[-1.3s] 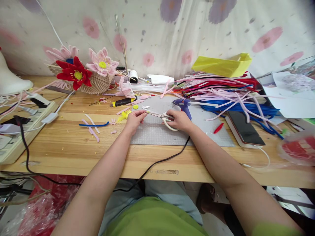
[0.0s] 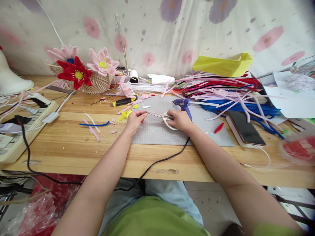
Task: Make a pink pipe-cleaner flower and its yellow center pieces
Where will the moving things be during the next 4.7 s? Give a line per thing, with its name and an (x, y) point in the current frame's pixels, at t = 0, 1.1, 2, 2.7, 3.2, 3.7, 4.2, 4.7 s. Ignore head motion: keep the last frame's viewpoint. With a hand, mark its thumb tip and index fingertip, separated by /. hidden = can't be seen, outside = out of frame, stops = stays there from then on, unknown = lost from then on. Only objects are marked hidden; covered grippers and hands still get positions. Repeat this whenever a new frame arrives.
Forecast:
blue hot glue gun: (183, 105) (183, 105) (183, 105) (183, 105) (183, 105) (183, 105) (171, 114) (169, 116)
small pale pipe-cleaner piece: (146, 113) (146, 113) (143, 116) (148, 116) (140, 110) (146, 115) stops
left hand: (149, 114)/(147, 114) (148, 114)/(146, 113) (144, 109)/(143, 114) (150, 114)/(141, 112) (141, 110)/(132, 110) (147, 115)/(137, 112) (148, 116)/(139, 113) (149, 117)/(140, 114)
right hand: (165, 120)/(169, 118) (165, 121)/(164, 114) (150, 117)/(154, 111) (148, 117)/(152, 113) (162, 119)/(165, 115) (178, 110)/(181, 109) (167, 121)/(164, 116) (164, 122)/(162, 118)

